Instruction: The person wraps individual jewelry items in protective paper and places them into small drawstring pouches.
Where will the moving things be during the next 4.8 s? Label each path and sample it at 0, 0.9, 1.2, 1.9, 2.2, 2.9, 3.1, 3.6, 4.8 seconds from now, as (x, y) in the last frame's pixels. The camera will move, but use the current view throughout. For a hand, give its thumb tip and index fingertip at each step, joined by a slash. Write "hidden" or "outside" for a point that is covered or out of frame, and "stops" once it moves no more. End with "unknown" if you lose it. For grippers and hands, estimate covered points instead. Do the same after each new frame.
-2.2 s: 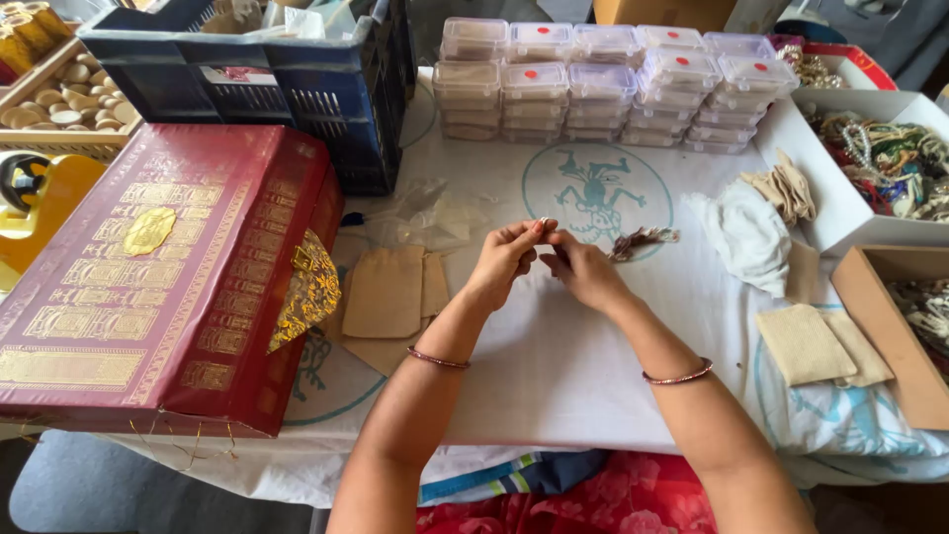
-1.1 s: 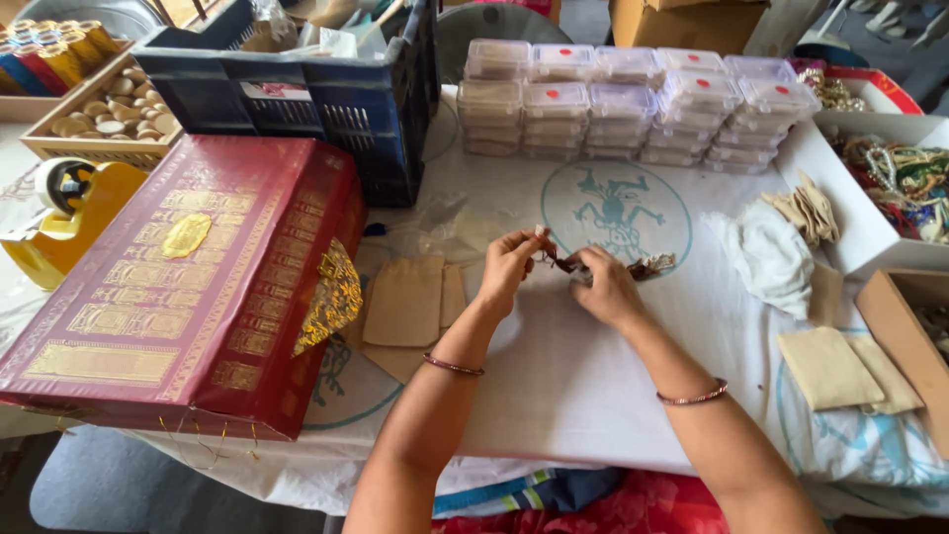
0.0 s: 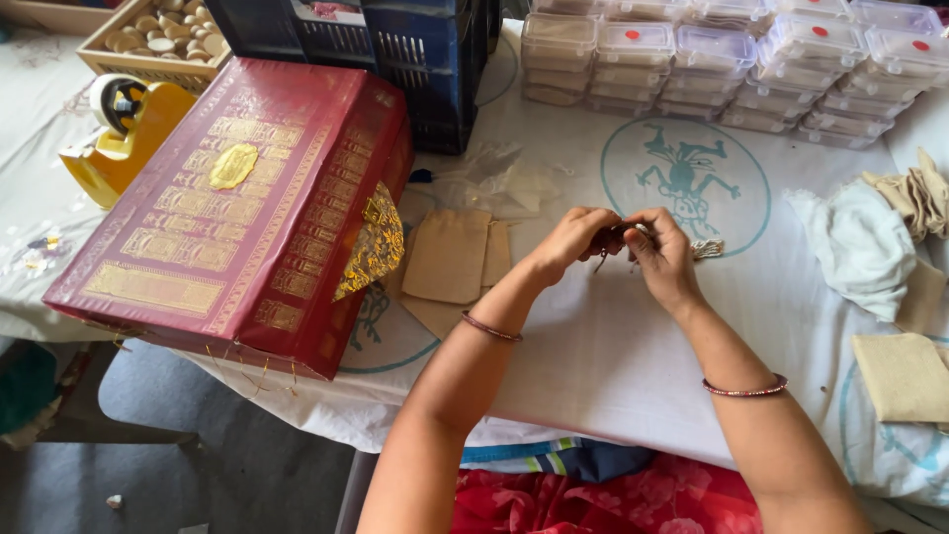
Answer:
brown bead necklace with white tassel: (630, 240) (615, 236) (609, 242) (603, 219) (599, 236) (610, 229) stops
left hand: (609, 214)/(620, 237) (606, 204)/(594, 234) (585, 182)/(602, 239) (587, 201)/(603, 211) (590, 214)/(598, 230) (601, 234)/(598, 229) (604, 240)/(598, 237) (604, 250)/(607, 226) (617, 242)/(615, 233)
right hand: (624, 234)/(631, 224) (606, 236)/(619, 225) (629, 220)/(628, 217) (607, 235)/(611, 231) (615, 230)/(625, 209) (624, 219)/(603, 214) (614, 219)/(599, 214) (612, 217)/(591, 214) (624, 211)/(604, 219)

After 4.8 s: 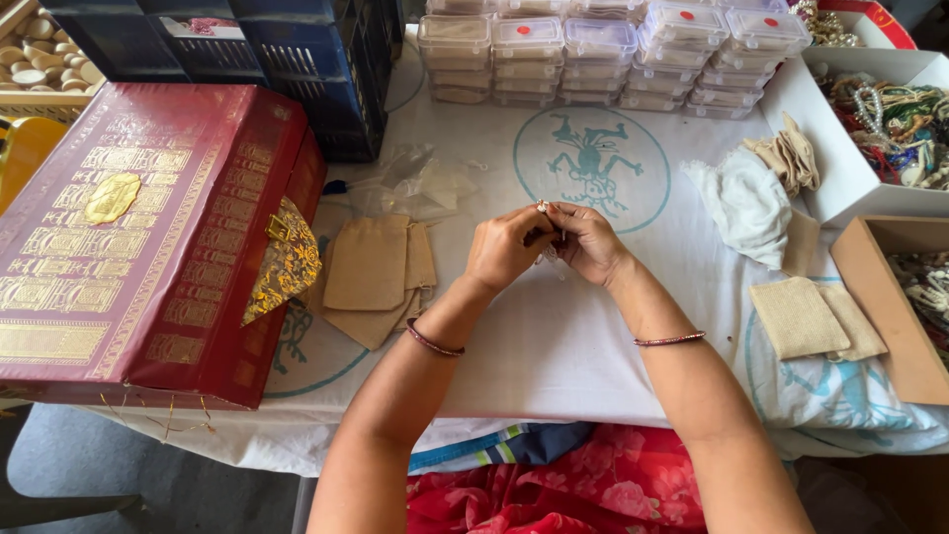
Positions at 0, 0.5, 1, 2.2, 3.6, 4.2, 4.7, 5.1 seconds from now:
clear plastic bag: (408, 179) (408, 179) (408, 179) (406, 183) (365, 194) (365, 194) (380, 145) (391, 109)
left hand: (551, 236)/(547, 227) (551, 249)/(548, 186) (539, 233)/(537, 212) (458, 220)/(447, 199) (633, 318)/(678, 305) (552, 242)/(579, 219) (428, 170)/(442, 142) (361, 125)/(368, 119)
right hand: (553, 205)/(537, 215) (565, 202)/(543, 201) (540, 216)/(531, 201) (556, 214)/(549, 206) (543, 215)/(531, 206) (542, 218)/(531, 210) (537, 219)/(527, 213) (545, 222)/(535, 216)

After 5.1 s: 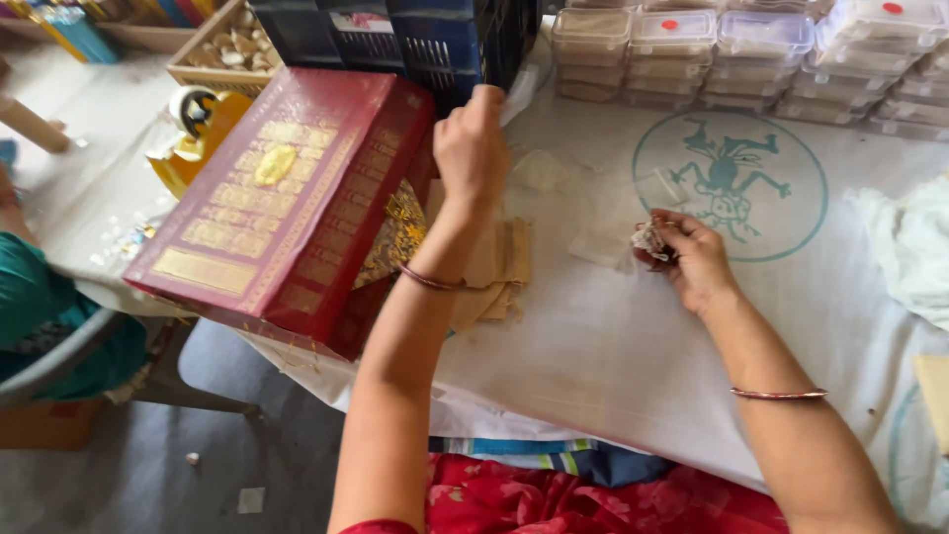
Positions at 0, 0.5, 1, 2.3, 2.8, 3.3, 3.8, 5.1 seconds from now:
brown bead necklace with white tassel: (651, 243) (703, 219) (696, 216) (692, 220) (685, 230) (688, 239) (700, 229) (701, 228)
clear plastic bag: (517, 96) (575, 172) (575, 172) (575, 172) (642, 143) (670, 210) (683, 181) (663, 180)
tan drawstring pouch: (459, 245) (459, 245) (459, 245) (507, 235) (495, 233) stops
small clear plastic packet: (599, 248) (599, 248) (619, 249) hidden hidden hidden hidden hidden
left hand: (489, 111)/(496, 106) (671, 227)/(689, 187) (596, 255)/(602, 253) (538, 223)/(502, 172) (616, 178)/(616, 176) (675, 209)/(669, 182) (642, 178)/(630, 181) (700, 248)/(687, 203)
right hand: (661, 222)/(651, 215) (719, 197)/(716, 185) (710, 195)/(706, 183) (689, 206)/(684, 197) (684, 205)/(675, 199) (675, 223)/(675, 220) (744, 182)/(692, 197) (713, 204)/(707, 206)

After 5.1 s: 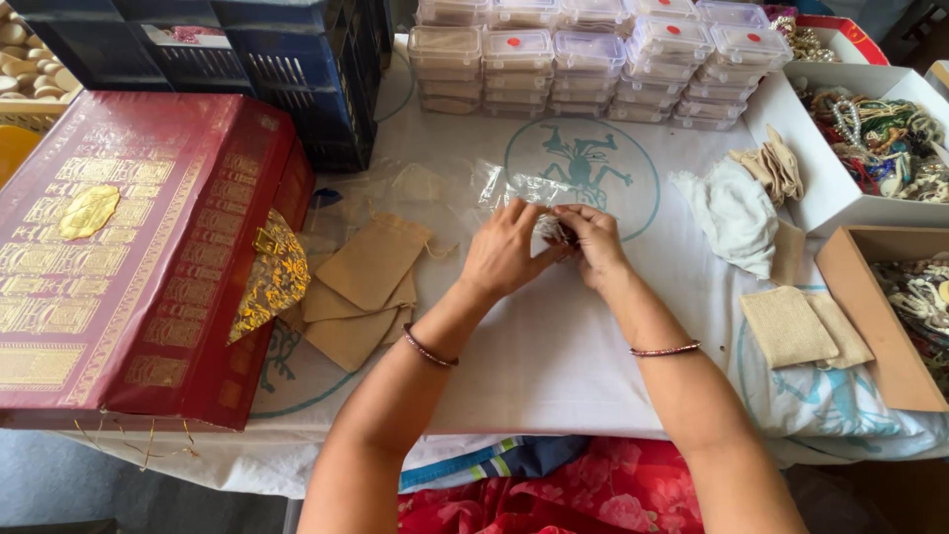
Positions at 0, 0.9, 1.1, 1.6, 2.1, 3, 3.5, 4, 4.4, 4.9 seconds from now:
brown bead necklace with white tassel: (556, 231) (549, 243) (574, 217) (543, 227) (539, 234) (577, 242) (562, 247) (554, 242) stops
clear plastic bag: (519, 191) (526, 200) (539, 209) (523, 179) (539, 211) (576, 225) (566, 211) (552, 208) (543, 202) (559, 206)
left hand: (559, 249)/(542, 211) (499, 194)/(492, 199) (506, 208)/(510, 210) (533, 231)/(532, 198) (527, 220)/(538, 212) (536, 221)/(548, 210) (533, 218)/(546, 223) (526, 209)/(538, 212) stops
right hand: (561, 209)/(556, 211) (537, 224)/(537, 225) (567, 200)/(562, 190) (552, 230)/(555, 208) (554, 234)/(549, 221) (614, 202)/(582, 192) (620, 192)/(637, 183) (589, 226)/(589, 227) (590, 233)/(589, 224) (572, 244)/(579, 214)

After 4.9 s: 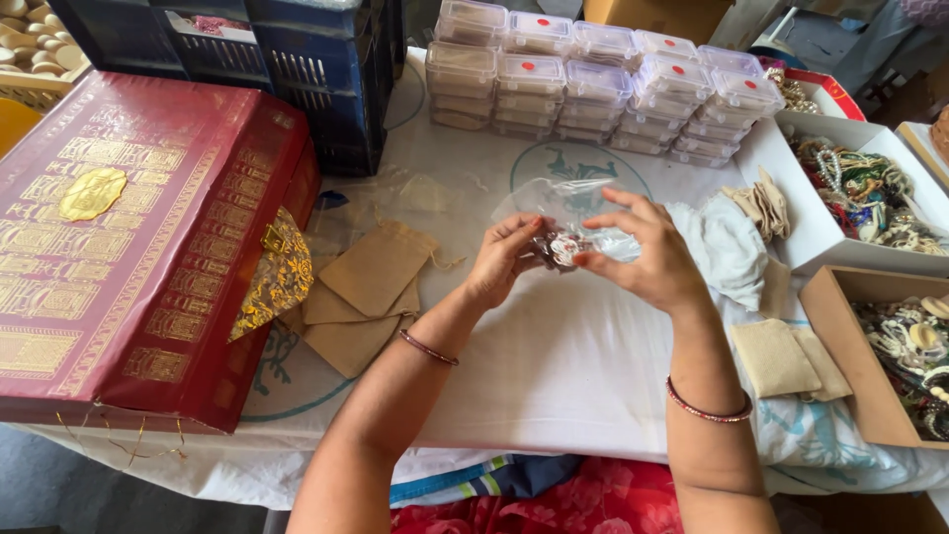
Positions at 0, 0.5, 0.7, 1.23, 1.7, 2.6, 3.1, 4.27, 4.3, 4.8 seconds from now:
brown bead necklace with white tassel: (559, 249) (581, 247) (568, 236) (545, 244) (526, 244) (547, 243) (527, 250) (536, 237) (534, 237) (539, 247)
clear plastic bag: (566, 220) (594, 219) (590, 212) (585, 209) (553, 229) (566, 206) (548, 235) (560, 224) (560, 228) (553, 231)
left hand: (534, 220)/(547, 224) (547, 232)/(554, 213) (550, 241)/(560, 224) (542, 236)/(544, 228) (521, 222)/(528, 217) (541, 245)/(540, 240) (527, 238)/(535, 235) (523, 223)/(531, 217) (526, 225)/(532, 218) (535, 234)/(537, 225)
right hand: (581, 256)/(589, 227) (624, 220)/(635, 212) (622, 218)/(632, 214) (614, 218)/(660, 156) (582, 242)/(579, 236) (590, 217)/(587, 211) (575, 247)/(571, 234) (592, 230)/(592, 214) (590, 232)/(591, 218) (575, 233)/(587, 219)

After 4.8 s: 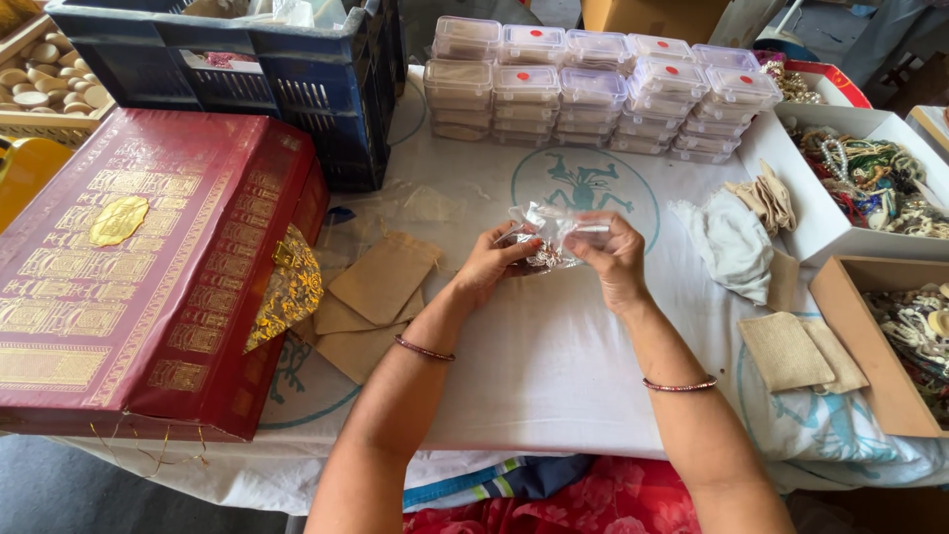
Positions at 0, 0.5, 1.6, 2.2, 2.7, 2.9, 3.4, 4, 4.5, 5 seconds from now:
brown bead necklace with white tassel: (540, 254) (548, 251) (509, 232) (559, 255) (552, 251) (543, 259) (543, 255) (543, 261) (550, 276) (539, 276)
clear plastic bag: (553, 237) (566, 235) (551, 217) (591, 219) (574, 214) (566, 220) (555, 235) (553, 233) (560, 261) (542, 268)
left hand: (535, 240)/(538, 232) (542, 250)/(544, 235) (500, 220)/(509, 215) (548, 254)/(547, 233) (541, 260)/(533, 263) (543, 262)/(532, 231) (546, 267)/(540, 253) (545, 266)/(540, 254) (547, 259)/(543, 252) (528, 257)/(535, 249)
right hand: (574, 238)/(585, 223) (589, 231)/(598, 222) (612, 248)/(605, 208) (563, 246)/(562, 239) (565, 233)/(561, 230) (556, 242)/(556, 237) (559, 246)/(555, 239) (560, 243)/(554, 241) (568, 255)/(563, 245) (563, 258)/(553, 259)

